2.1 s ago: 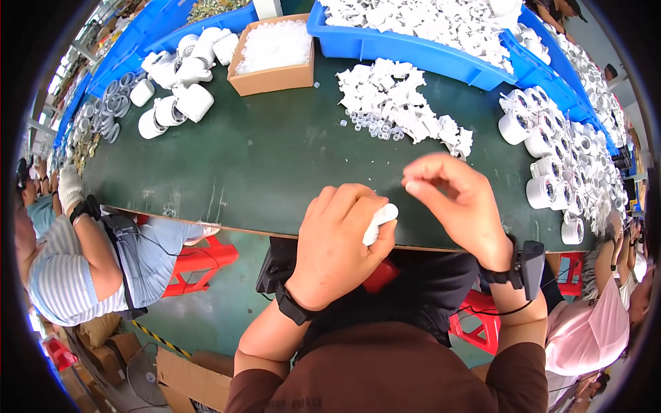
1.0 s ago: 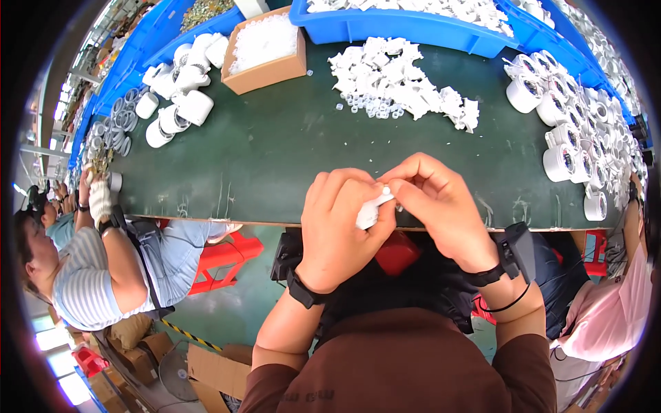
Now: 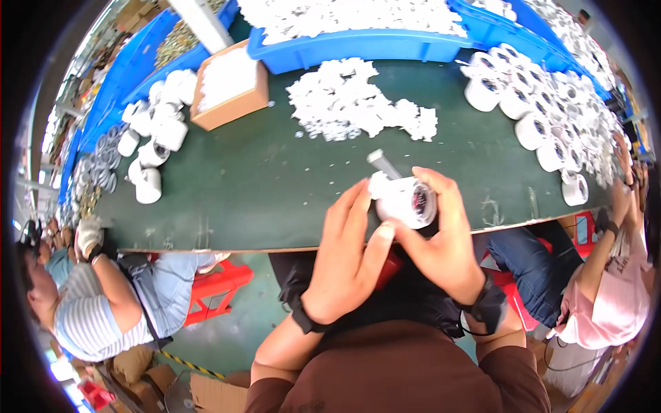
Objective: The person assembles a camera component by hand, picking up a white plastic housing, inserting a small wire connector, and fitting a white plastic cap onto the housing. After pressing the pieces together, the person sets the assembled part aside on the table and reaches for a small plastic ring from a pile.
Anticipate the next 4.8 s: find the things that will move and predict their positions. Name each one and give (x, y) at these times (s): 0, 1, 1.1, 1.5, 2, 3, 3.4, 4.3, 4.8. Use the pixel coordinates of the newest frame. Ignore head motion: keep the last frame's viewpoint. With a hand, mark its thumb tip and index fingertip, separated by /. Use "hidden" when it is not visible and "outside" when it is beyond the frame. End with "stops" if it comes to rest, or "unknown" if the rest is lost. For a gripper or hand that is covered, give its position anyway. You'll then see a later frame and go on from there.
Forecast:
white camera housing: (406, 201) (328, 227) (321, 224) (333, 225) (327, 230) (328, 245) (309, 225) (310, 232) (302, 229)
white plastic cap: hidden hidden hidden hidden (372, 123) (351, 199) (334, 214) (319, 218) (316, 211)
left hand: (378, 232)/(368, 196) (341, 221)/(341, 204) (334, 216)/(334, 201) (344, 216)/(342, 207) (343, 215)/(344, 211) (347, 227)/(352, 217) (320, 213)/(327, 192) (330, 227)/(328, 203) (331, 217)/(319, 200)
right hand: (402, 221)/(418, 169) (353, 212)/(348, 204) (360, 208)/(354, 201) (358, 212)/(356, 208) (376, 135)/(373, 117) (365, 207)/(349, 177) (352, 230)/(340, 197) (348, 224)/(333, 202) (340, 140)/(333, 135)

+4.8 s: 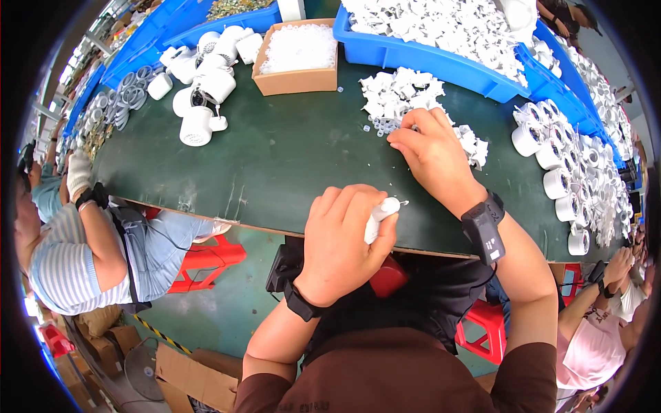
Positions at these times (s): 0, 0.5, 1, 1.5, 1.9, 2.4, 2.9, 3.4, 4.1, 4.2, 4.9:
white camera housing: (378, 222) (381, 222) (371, 226) (363, 228) (230, 138) (220, 121) stops
white camera housing: (557, 183) (557, 183) (557, 183) (557, 183) (548, 174) (474, 216) (426, 229) (436, 223) (441, 227) (437, 234) (432, 226)
white plastic cap: (387, 208) (389, 209) (377, 216) (379, 214) (248, 121) (241, 107) stops
left hand: (385, 217)/(382, 198) (382, 221)/(383, 200) (378, 221)/(379, 201) (371, 223)/(373, 210) (289, 192)/(262, 148) (412, 248)/(406, 200) (403, 233)/(404, 201) (402, 226)/(406, 213) (400, 222)/(403, 212) (391, 220)/(393, 214) (375, 212)/(381, 203)
right hand: (401, 145)/(397, 139) (411, 212)/(403, 202) (389, 210)/(385, 201) (388, 209)/(379, 203) (523, 171)/(550, 161) (450, 239)/(470, 203) (429, 234)/(426, 220) (419, 222)/(414, 217) (436, 147)/(430, 134) (440, 144)/(436, 127) (411, 227)/(405, 196)

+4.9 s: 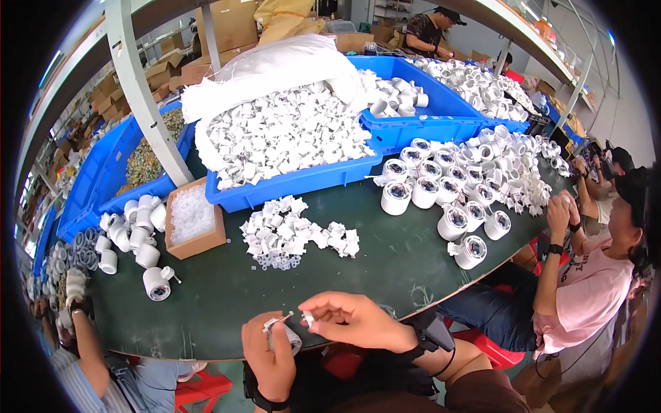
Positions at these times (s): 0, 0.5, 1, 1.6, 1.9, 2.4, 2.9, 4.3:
white plastic cap: (307, 318) (293, 325) (288, 323) (277, 325) (271, 325) (291, 317) (291, 321) (283, 328)
left hand: (279, 327)/(282, 319) (282, 329)/(284, 311) (291, 332)/(287, 314) (289, 331)/(285, 313) (272, 330)/(287, 313) (295, 325)/(291, 303) (295, 327)/(292, 310) (280, 333)/(269, 329)
right hand: (312, 328)/(298, 307) (299, 335)/(287, 314) (296, 335)/(291, 315) (301, 329)/(292, 312) (296, 323)/(288, 317) (309, 288)/(303, 285) (293, 269)/(290, 264) (287, 323)/(283, 323)

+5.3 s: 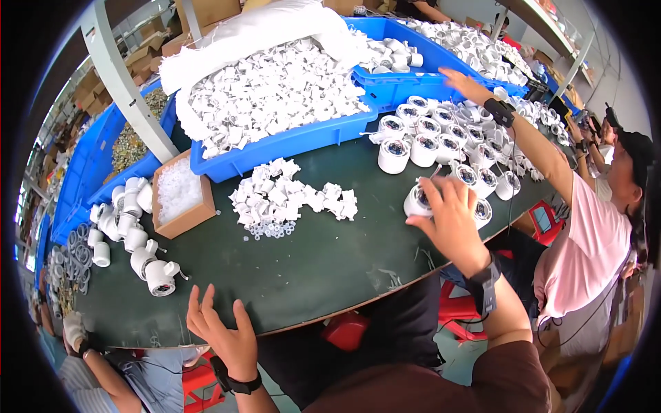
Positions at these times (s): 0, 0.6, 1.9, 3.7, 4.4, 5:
white camera housing: (420, 201) (281, 315) (286, 324) (270, 311) (268, 312) (278, 319)
white plastic cap: hidden hidden (338, 197) (283, 301) (280, 296) (290, 307)
left hand: (234, 308)/(209, 288) (293, 315)/(274, 294) (292, 310)/(289, 305) (290, 312)/(280, 290) (283, 304)/(275, 289) (298, 312)/(287, 300)
right hand: (414, 218)/(426, 179) (306, 320)/(290, 270) (337, 207)/(334, 187) (297, 314)/(285, 295) (290, 231)/(290, 228) (306, 299)/(295, 297)

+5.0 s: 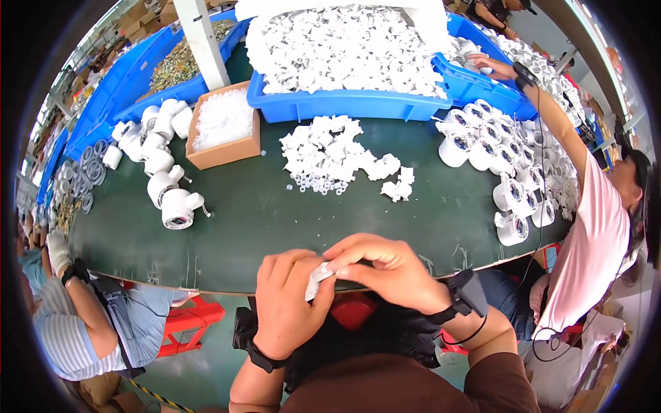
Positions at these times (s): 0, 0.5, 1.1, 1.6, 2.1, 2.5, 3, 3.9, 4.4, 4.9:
white camera housing: (316, 283) (316, 282) (310, 289) (177, 235) (145, 218) stops
white camera housing: (512, 229) (512, 229) (512, 229) (513, 226) (378, 256) (323, 270) (329, 272) (323, 284) (305, 278) (306, 268)
white plastic cap: hidden hidden hidden hidden hidden hidden hidden (403, 182) (402, 209) (316, 263)
left hand: (327, 279)/(322, 263) (326, 275)/(316, 263) (317, 281)/(310, 273) (201, 256)/(176, 239) (367, 283)/(349, 242) (328, 276)/(322, 249) (329, 269)/(329, 256) (326, 272)/(325, 266) (300, 265)/(300, 257) (305, 269)/(306, 242)
right hand: (342, 267)/(331, 262) (328, 265)/(321, 264) (324, 268)/(314, 265) (494, 223)/(523, 204) (372, 275)/(399, 233) (347, 262)/(338, 248) (343, 262)/(341, 255) (403, 190)/(408, 175) (400, 222)/(393, 197) (322, 279)/(314, 249)

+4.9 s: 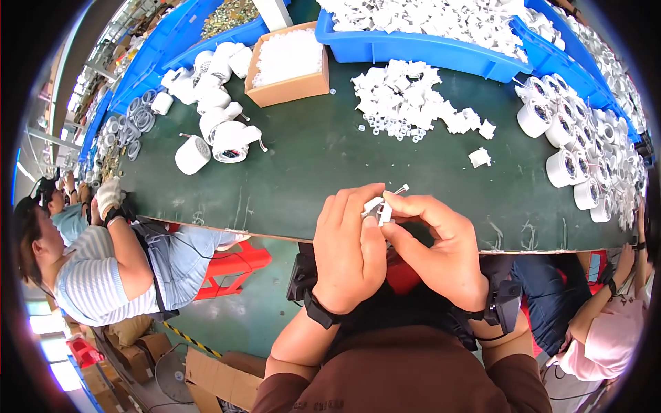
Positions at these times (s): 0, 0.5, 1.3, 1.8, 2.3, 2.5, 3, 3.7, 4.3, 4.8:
white camera housing: (230, 142) (230, 142) (230, 142) (230, 142) (230, 142) (230, 142) (230, 142) (196, 127) (186, 114) (186, 114)
white camera housing: (374, 217) (379, 215) (380, 222) (375, 227) (372, 229) (375, 229) (365, 226) (159, 136) (156, 131) (156, 131)
small clear plastic ring: (333, 91) (333, 91) (333, 91) (333, 91) (333, 91) (333, 91) (333, 91) (333, 91) (334, 88) (407, 133)
left hand: (373, 218)/(377, 189) (386, 223)/(386, 203) (385, 219)/(384, 202) (383, 223)/(381, 205) (384, 223)/(376, 207) (386, 222)/(378, 206) (378, 218)/(371, 207) (209, 112)/(177, 110) (331, 99)/(332, 92) (397, 137)/(402, 129)
right hand: (388, 233)/(385, 197) (387, 232)/(389, 203) (425, 149)/(425, 143) (418, 189)/(415, 178) (393, 213)/(385, 207) (386, 213)/(384, 209) (388, 203)/(378, 198) (401, 213)/(393, 210) (395, 218)/(388, 216) (393, 221)/(387, 220)

